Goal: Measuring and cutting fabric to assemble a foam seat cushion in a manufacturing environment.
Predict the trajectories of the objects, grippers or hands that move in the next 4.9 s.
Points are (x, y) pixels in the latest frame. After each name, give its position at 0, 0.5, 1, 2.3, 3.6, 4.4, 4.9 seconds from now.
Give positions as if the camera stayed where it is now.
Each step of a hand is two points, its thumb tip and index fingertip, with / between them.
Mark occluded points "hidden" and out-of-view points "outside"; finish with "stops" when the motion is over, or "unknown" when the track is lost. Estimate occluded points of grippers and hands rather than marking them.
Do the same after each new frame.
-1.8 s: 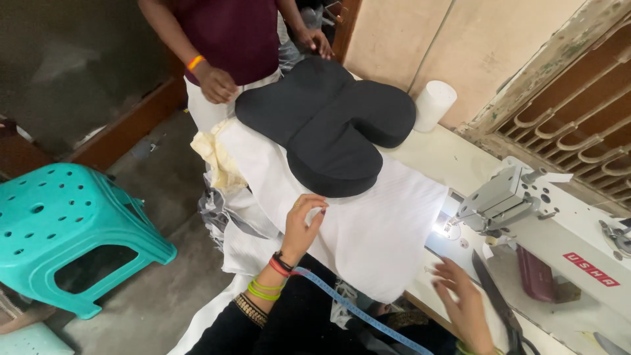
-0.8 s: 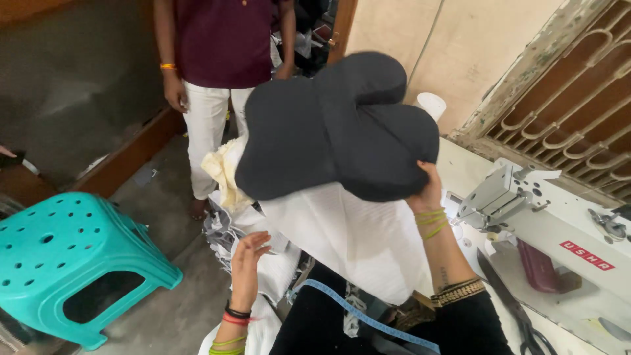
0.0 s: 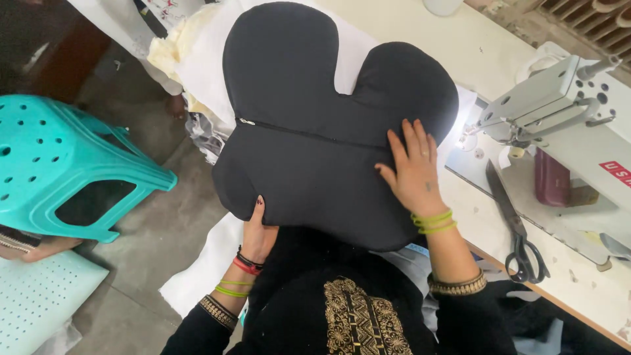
black foam seat cushion: (325, 138) (325, 146) (341, 151) (339, 148) (342, 131) (327, 138) (339, 137)
left hand: (259, 199)/(260, 186) (209, 185)/(173, 172) (321, 151)/(313, 132) (350, 162)/(344, 127) (394, 49)/(395, 46) (395, 51)/(395, 49) (397, 59)/(396, 63)
right hand: (379, 165)/(390, 131) (369, 202)/(382, 165) (365, 199)/(377, 163) (394, 102)/(398, 70) (451, 41)/(443, 47) (426, 57)/(430, 49) (432, 62)/(433, 61)

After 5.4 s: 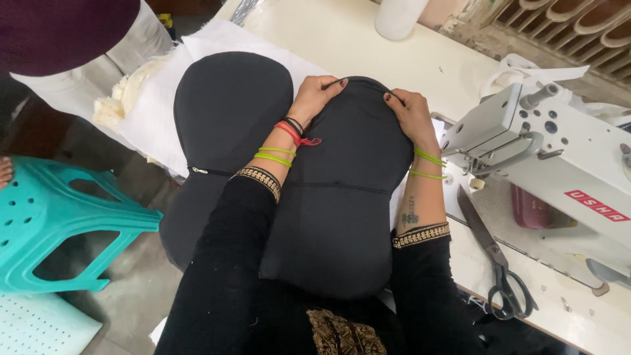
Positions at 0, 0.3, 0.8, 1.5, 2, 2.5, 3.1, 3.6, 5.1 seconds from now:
black foam seat cushion: (294, 176) (292, 177) (288, 181) (295, 189) (292, 185) (291, 184) (288, 184) (276, 187) (319, 274)
left hand: (345, 83)/(345, 90) (337, 84)/(340, 85) (331, 84)/(331, 85) (352, 93)/(349, 98) (357, 93)/(356, 97) (351, 88)/(353, 91) (355, 103)/(352, 99) (344, 192)/(340, 186) (356, 307)/(373, 318)
right hand: (385, 95)/(388, 107) (386, 94)/(387, 103) (382, 106)/(381, 97) (377, 115)/(379, 97) (381, 91)/(384, 92) (404, 124)/(412, 111) (418, 128)/(419, 119) (386, 208)/(411, 193) (393, 312)/(400, 320)

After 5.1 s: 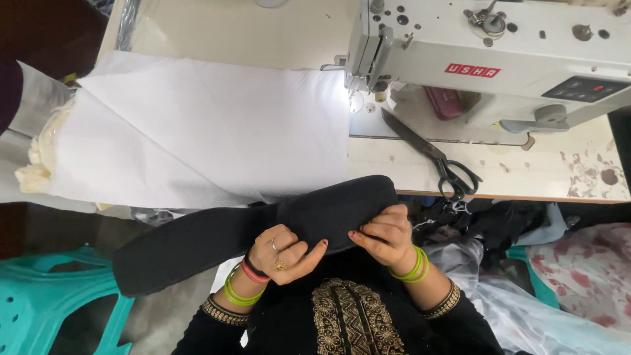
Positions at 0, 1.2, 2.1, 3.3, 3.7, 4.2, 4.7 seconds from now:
black foam seat cushion: (266, 232) (252, 210) (269, 207) (283, 201) (279, 203) (272, 206) (275, 212)
left hand: (312, 242)/(325, 242) (311, 156)/(308, 158) (290, 210)/(261, 177) (274, 179)/(268, 163) (275, 201)/(254, 157) (260, 202)/(223, 171) (258, 204)/(221, 169)
right hand: (350, 232)/(353, 234) (343, 171)/(340, 165) (358, 128)/(354, 132) (303, 181)/(293, 164) (291, 185)/(286, 184) (291, 183)/(280, 179) (249, 182)/(229, 169)

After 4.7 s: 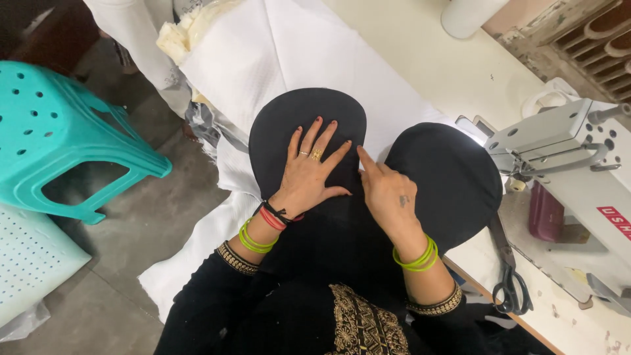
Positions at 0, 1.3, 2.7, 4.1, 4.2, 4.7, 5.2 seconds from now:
black foam seat cushion: (363, 212) (360, 207) (360, 196) (357, 198) (357, 199) (352, 209) (355, 214)
left hand: (347, 193)/(349, 144) (363, 196)/(366, 160) (408, 131)/(402, 122) (405, 142)/(404, 120) (408, 166)/(398, 126) (359, 236)/(355, 197) (355, 224)/(352, 195)
right hand: (365, 173)/(359, 150) (454, 157)/(450, 149) (450, 160)/(445, 156) (427, 161)/(432, 148) (447, 166)/(448, 155) (484, 240)/(489, 223) (390, 237)/(386, 218)

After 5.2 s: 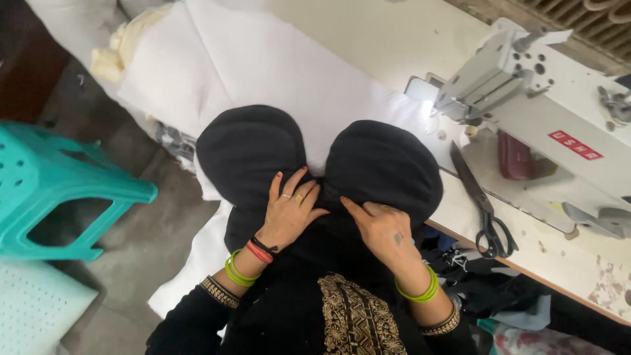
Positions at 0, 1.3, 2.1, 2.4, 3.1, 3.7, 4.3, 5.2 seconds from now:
black foam seat cushion: (317, 202) (317, 205) (328, 172) (323, 172) (325, 172) (322, 174) (321, 178) (324, 171)
left hand: (325, 212)/(314, 183) (238, 175)/(191, 153) (258, 149)/(237, 135) (309, 181)/(288, 141) (329, 176)/(319, 143) (328, 181)/(320, 139) (327, 181)/(329, 148) (327, 180)/(327, 150)
right hand: (354, 216)/(343, 199) (358, 153)/(350, 144) (354, 148)/(350, 131) (376, 136)/(364, 126) (348, 149)/(346, 136) (338, 157)/(339, 149) (335, 167)/(332, 151) (375, 183)/(380, 166)

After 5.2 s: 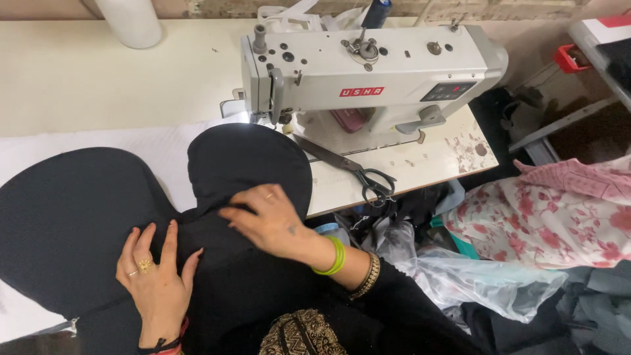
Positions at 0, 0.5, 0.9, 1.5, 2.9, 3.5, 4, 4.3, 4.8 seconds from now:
black foam seat cushion: (182, 251) (179, 251) (180, 243) (184, 248) (180, 258) (172, 257) (169, 265) (168, 278) (169, 296)
large black tailor's scissors: (350, 166) (353, 169) (341, 159) (291, 188) stops
left hand: (199, 251)/(176, 226) (197, 253)/(170, 230) (198, 246)/(173, 219) (202, 253)/(178, 232) (172, 177)/(176, 169) (198, 203)/(195, 196) (220, 228)/(209, 217) (233, 250)/(216, 242) (236, 313)/(232, 318)
right hand: (236, 226)/(225, 212) (378, 173)/(379, 161) (355, 165)/(358, 153) (218, 143)/(206, 129) (246, 157)/(238, 140) (242, 186)/(235, 177) (250, 211)/(255, 209) (250, 233)/(255, 235) (291, 270)/(286, 238)

